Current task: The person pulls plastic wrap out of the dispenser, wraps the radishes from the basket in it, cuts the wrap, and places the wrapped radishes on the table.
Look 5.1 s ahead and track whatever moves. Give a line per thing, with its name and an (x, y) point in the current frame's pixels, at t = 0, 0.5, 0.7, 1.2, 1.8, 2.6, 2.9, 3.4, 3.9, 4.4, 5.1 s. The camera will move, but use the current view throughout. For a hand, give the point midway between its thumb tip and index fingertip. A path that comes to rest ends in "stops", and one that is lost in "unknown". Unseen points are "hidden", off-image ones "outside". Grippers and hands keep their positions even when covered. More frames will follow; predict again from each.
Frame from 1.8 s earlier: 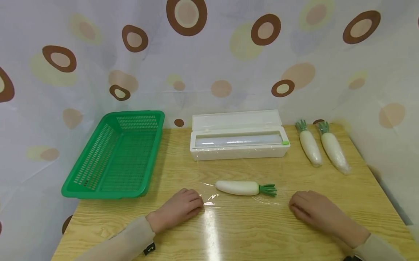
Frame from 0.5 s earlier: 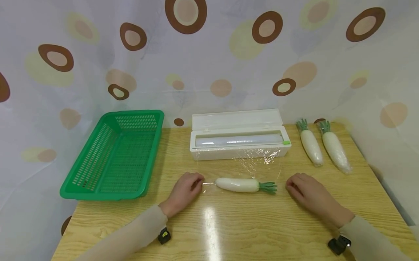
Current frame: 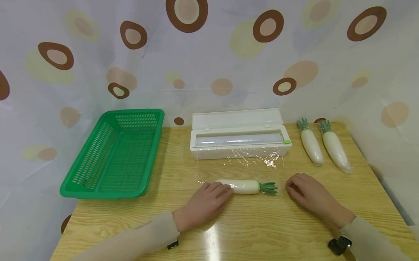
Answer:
white radish with green top: (244, 186) (243, 185) (244, 184) (243, 178) (242, 172) (242, 167) stops
clear plastic wrap sheet: (245, 171) (245, 171) (247, 170) (245, 167) (244, 165) (243, 163) (244, 163) (245, 163) (238, 161) stops
left hand: (232, 191) (237, 185) (238, 182) (234, 174) (231, 171) (231, 166) (230, 166) (230, 166) (257, 157) (288, 142) (290, 140)
right hand: (288, 186) (282, 176) (262, 181) (256, 178) (255, 170) (258, 164) (260, 165) (272, 152) (284, 143) stops

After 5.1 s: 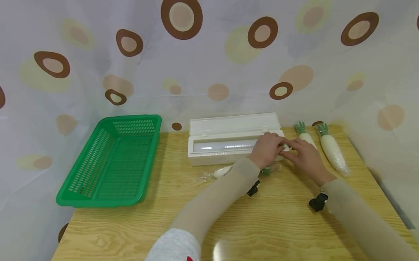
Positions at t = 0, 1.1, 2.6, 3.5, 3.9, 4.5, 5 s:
white radish with green top: (236, 172) (236, 172) (236, 172) (239, 175) (239, 172) (237, 174) (240, 191)
clear plastic wrap sheet: (229, 168) (229, 168) (229, 168) (238, 169) (238, 167) (236, 170) (236, 182)
left hand: (288, 144) (244, 147) (199, 149) (230, 173) (231, 171) (229, 170) (231, 189)
right hand: (283, 147) (283, 145) (284, 145) (255, 174) (254, 172) (252, 175) (254, 189)

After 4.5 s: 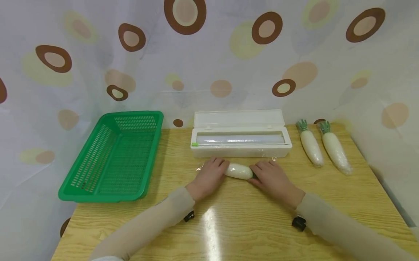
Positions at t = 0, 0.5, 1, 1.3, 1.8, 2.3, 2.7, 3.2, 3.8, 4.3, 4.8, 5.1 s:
white radish with green top: (240, 171) (242, 188) (243, 195) (243, 194) (242, 191) (241, 185) (240, 182) (239, 176) (242, 185) (243, 189) (242, 183) (241, 180)
clear plastic wrap sheet: (240, 167) (239, 178) (241, 186) (241, 186) (240, 185) (239, 181) (238, 180) (239, 176) (242, 185) (243, 189) (242, 183) (241, 180)
left hand: (231, 167) (233, 186) (233, 193) (232, 193) (231, 191) (228, 187) (227, 179) (226, 173) (226, 182) (227, 186) (226, 182) (226, 179)
right hand: (253, 172) (256, 186) (257, 194) (258, 192) (258, 188) (256, 181) (253, 178) (254, 173) (258, 183) (261, 185) (261, 179) (259, 179)

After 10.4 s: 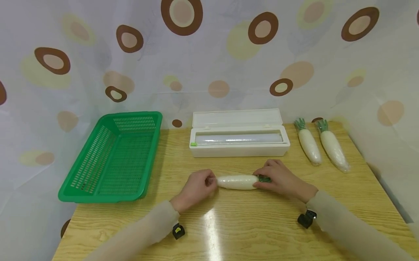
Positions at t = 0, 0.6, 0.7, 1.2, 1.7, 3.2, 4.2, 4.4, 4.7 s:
left hand: (220, 179) (221, 176) (222, 176) (229, 176) (230, 175) (232, 178) (228, 176) stops
right hand: (257, 179) (257, 179) (257, 179) (256, 179) (258, 178) (256, 175) (274, 173) stops

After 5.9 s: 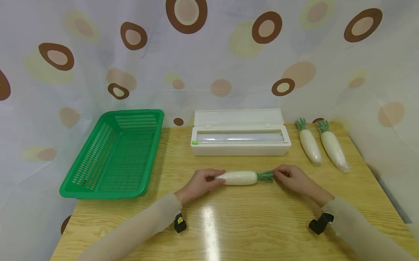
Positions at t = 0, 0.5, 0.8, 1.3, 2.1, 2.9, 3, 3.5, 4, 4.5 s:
white radish with green top: (242, 178) (239, 175) (242, 178) (245, 185) (255, 191) (264, 188) (272, 182) (311, 140) (299, 138) (295, 140)
clear plastic wrap sheet: (242, 178) (239, 175) (242, 178) (245, 185) (255, 191) (264, 188) (272, 182) (311, 140) (299, 138) (295, 140)
left hand: (230, 175) (230, 176) (232, 184) (235, 186) (250, 198) (230, 188) (227, 187) (223, 185) stops
right hand: (275, 171) (272, 169) (272, 170) (271, 166) (262, 178) (266, 178) (273, 173) (313, 135) (302, 131) (295, 133)

